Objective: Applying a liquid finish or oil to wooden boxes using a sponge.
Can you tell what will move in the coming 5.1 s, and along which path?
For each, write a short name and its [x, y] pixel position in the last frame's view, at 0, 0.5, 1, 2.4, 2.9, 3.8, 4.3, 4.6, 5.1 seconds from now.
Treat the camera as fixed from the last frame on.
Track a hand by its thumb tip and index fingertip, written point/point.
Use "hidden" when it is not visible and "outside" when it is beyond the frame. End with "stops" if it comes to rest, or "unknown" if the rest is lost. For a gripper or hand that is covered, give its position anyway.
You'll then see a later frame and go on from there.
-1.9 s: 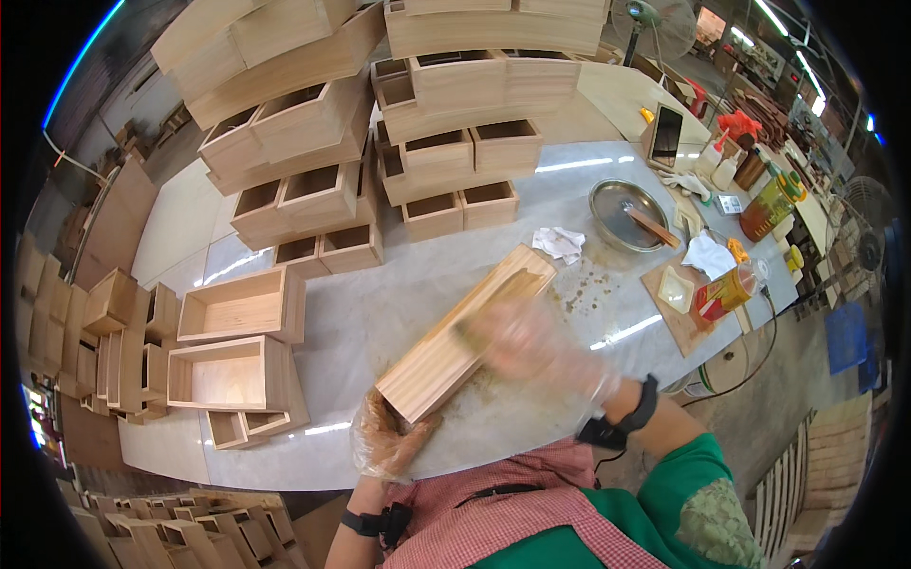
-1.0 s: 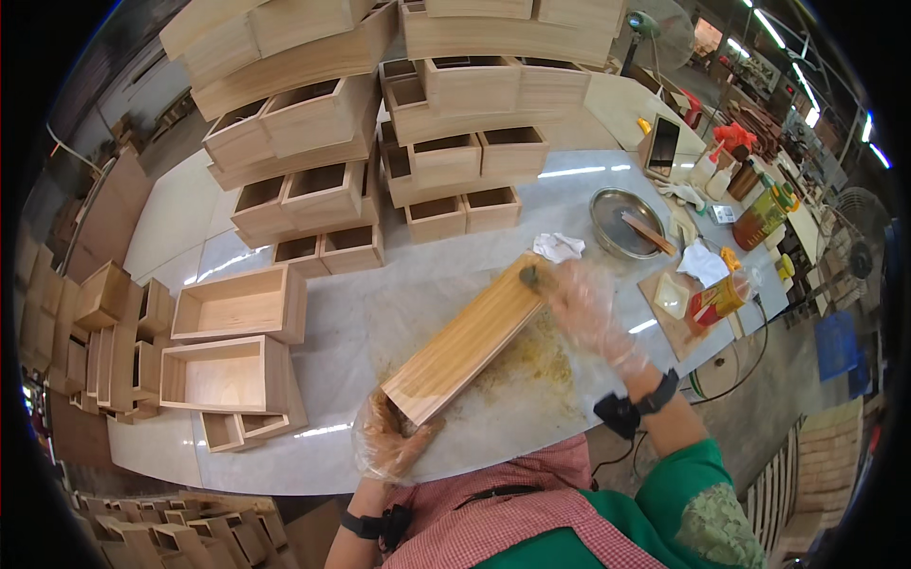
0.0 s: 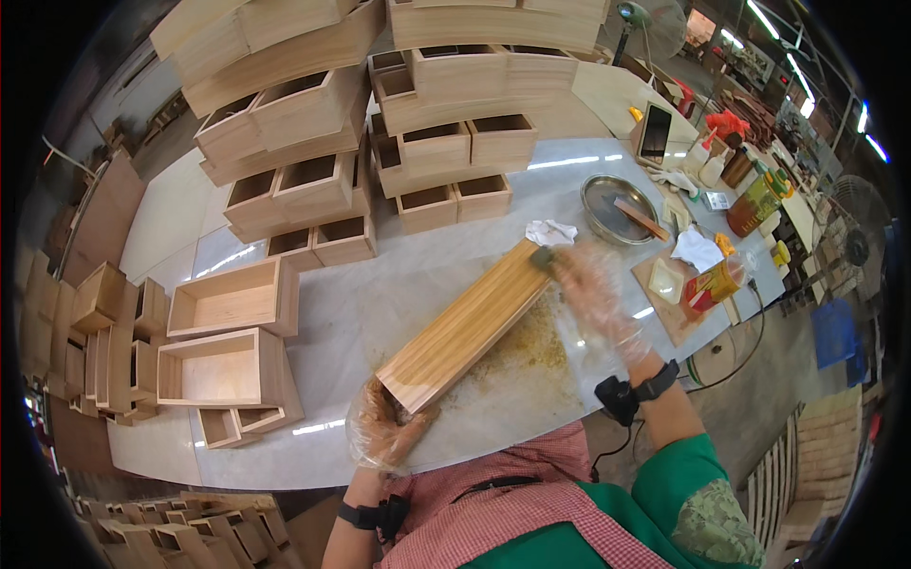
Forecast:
green sponge: [542, 259] [553, 246] [440, 331] [488, 333] [534, 269] [445, 234] [513, 191] [522, 165] [507, 168]
rectangular wooden box: [465, 327] [467, 329] [476, 325] [471, 327] [437, 317] [463, 279] [488, 254] [485, 247] [489, 255]
left hand: [432, 409]/[396, 368] [433, 413]/[397, 371] [439, 408]/[398, 368] [436, 402]/[403, 369] [432, 387]/[368, 283] [496, 299]/[468, 220] [498, 298]/[460, 216] stops
right hand: [547, 267]/[543, 257] [565, 256]/[564, 234] [471, 353]/[452, 333] [510, 339]/[499, 320] [559, 279]/[551, 235] [472, 241]/[452, 215] [535, 195]/[525, 178] [535, 174]/[535, 167] [525, 177]/[520, 161]

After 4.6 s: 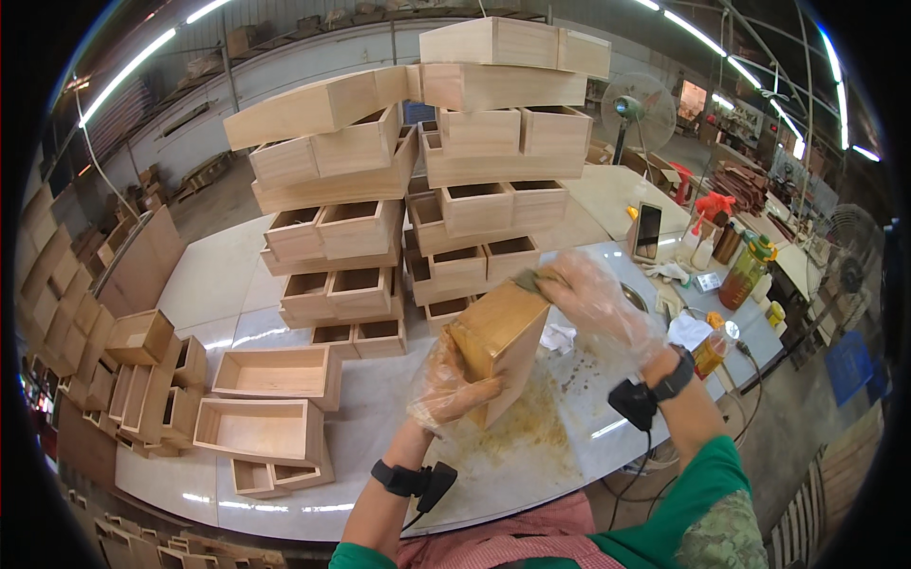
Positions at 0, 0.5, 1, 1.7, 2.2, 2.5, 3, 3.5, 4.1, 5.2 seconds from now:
green sponge: [528, 282] [516, 286] [504, 287] [508, 354] [544, 319] [597, 361] [574, 370] [415, 437] [479, 367] [404, 416]
rectangular wooden box: [500, 346] [503, 352] [499, 354] [504, 345] [498, 347] [498, 347] [489, 345] [478, 403] [459, 420] [486, 405]
left hand: [504, 383]/[476, 321] [509, 383]/[480, 320] [506, 384]/[480, 322] [506, 387]/[484, 325] [504, 385]/[476, 323] [492, 374]/[461, 302] [418, 325]/[426, 319] [411, 444]/[421, 432] [410, 449]/[420, 435] [420, 447]/[426, 430]
right hand: [537, 288]/[538, 282] [529, 292]/[526, 280] [516, 292]/[509, 282] [537, 355]/[515, 335] [559, 333]/[548, 314] [608, 365]/[605, 352] [584, 378]/[578, 368] [435, 446]/[429, 433] [479, 407]/[478, 399] [425, 431]/[410, 417]

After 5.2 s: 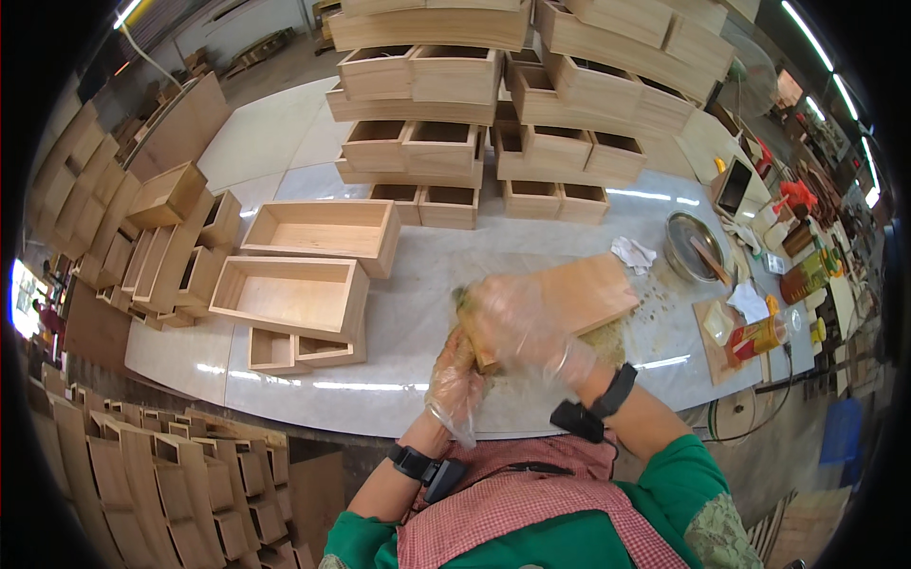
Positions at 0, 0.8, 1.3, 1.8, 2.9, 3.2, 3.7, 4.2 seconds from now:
green sponge: [463, 299] [551, 321] [615, 262] [612, 264] [639, 329] [632, 327] [630, 326] [639, 336]
rectangular wooden box: [552, 306] [542, 309] [539, 309] [533, 305] [565, 304] [561, 336] [104, 248] [129, 253]
left hand: [470, 338]/[478, 320] [456, 335]/[462, 320] [453, 332]/[460, 315] [448, 335]/[456, 320] [489, 321]/[498, 295] [525, 395]/[516, 328] [150, 295]/[139, 277] [157, 244]/[157, 240]
right hand: [482, 320]/[469, 301] [567, 339]/[570, 322] [627, 280]/[631, 270] [614, 273]/[618, 268] [643, 337]/[644, 329] [634, 336]/[632, 329] [633, 334]/[633, 324] [638, 343]/[637, 336]

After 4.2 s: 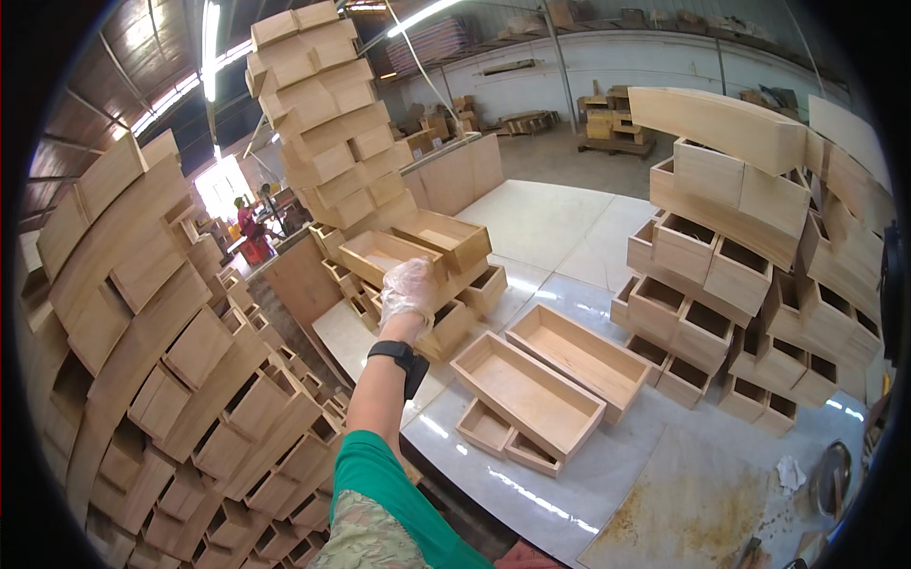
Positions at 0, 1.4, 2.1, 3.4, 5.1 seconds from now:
green sponge: [752, 548] [750, 541] [766, 524] [763, 496] [829, 477]
rectangular wooden box: [527, 394] [536, 400] [651, 537] [663, 549] [645, 549]
rectangular wooden box: [579, 357] [586, 350] [694, 478] [692, 490] [683, 484]
left hand: [423, 273]/[423, 270] [562, 377]/[567, 369] [673, 516]/[676, 507] [600, 456]/[614, 445] [597, 497]/[610, 484]
right hand: [747, 554]/[750, 547] [748, 546]/[751, 537] [763, 531]/[768, 525] [771, 496]/[761, 483] [824, 485]/[830, 475]

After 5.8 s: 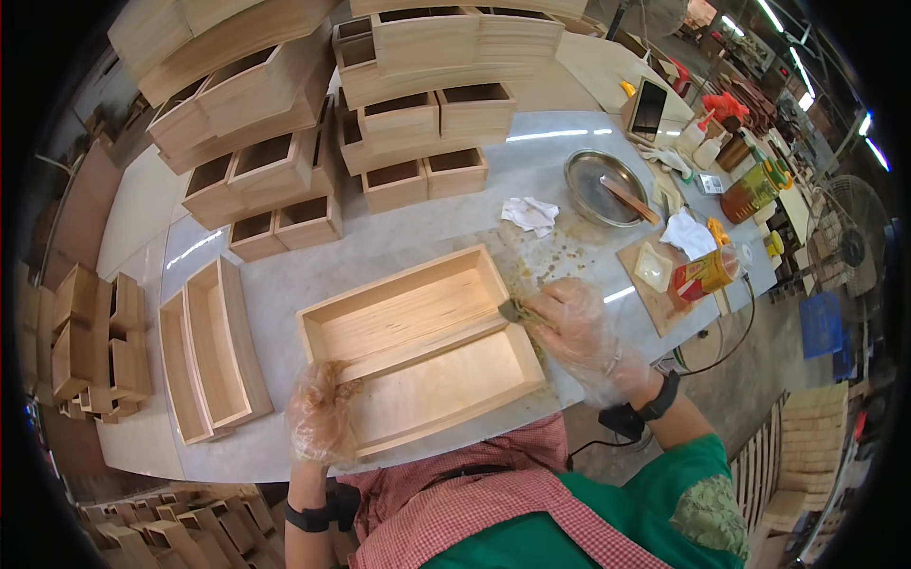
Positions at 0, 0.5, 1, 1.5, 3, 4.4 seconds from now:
green sponge: [511, 310] [512, 303] [408, 260] [477, 239] [361, 365] [518, 288]
left hand: [349, 387]/[339, 366] [352, 383]/[349, 362] [359, 384]/[354, 368] [372, 378]/[360, 363] [364, 378]/[331, 348] [361, 381]/[325, 336]
right hand: [536, 322]/[526, 296] [533, 320]/[523, 301] [424, 264]/[418, 249] [488, 248]/[490, 240] [388, 370]/[373, 359] [535, 298]/[534, 284]

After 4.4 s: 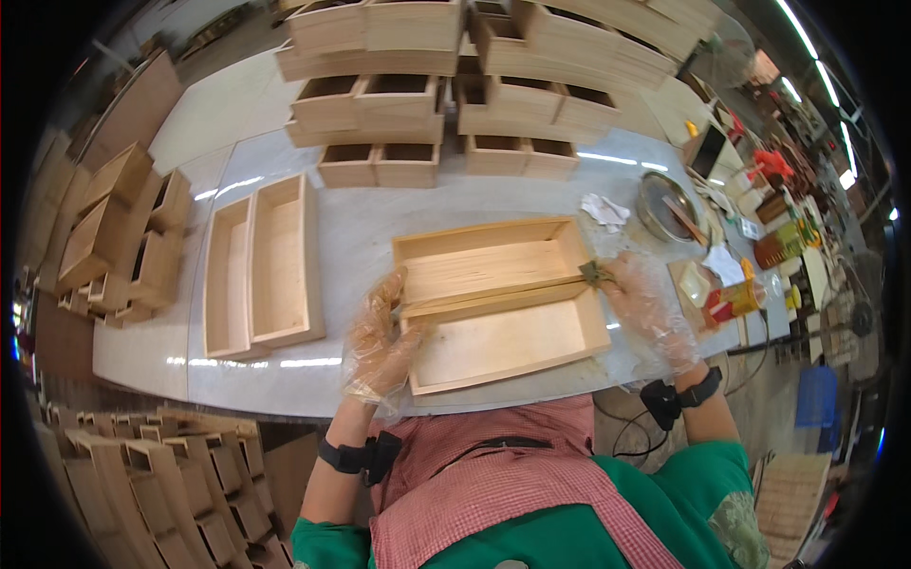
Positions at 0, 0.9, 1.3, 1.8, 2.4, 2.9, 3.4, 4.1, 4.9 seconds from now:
green sponge: [591, 273] [418, 381] [416, 390] [442, 383] [604, 340] [591, 283] [607, 351] [590, 251] [419, 311]
rectangular wooden box: [505, 339] [505, 333] [505, 334] [511, 335] [502, 335] [504, 335] [498, 332] [507, 301] [526, 292]
left hand: [429, 328]/[405, 276] [458, 376]/[418, 313] [461, 381]/[429, 316] [461, 380]/[432, 313] [442, 396]/[423, 370] [440, 394]/[418, 377] [427, 397]/[413, 378] [449, 360]/[424, 297] [462, 361]/[430, 300]
right hand: [604, 284]/[604, 272] [453, 386]/[426, 370] [447, 405]/[425, 386] [479, 405]/[452, 380] [617, 358]/[608, 333] [605, 292]/[602, 274] [613, 369]/[617, 346] [600, 269]/[598, 248] [449, 343]/[445, 332]

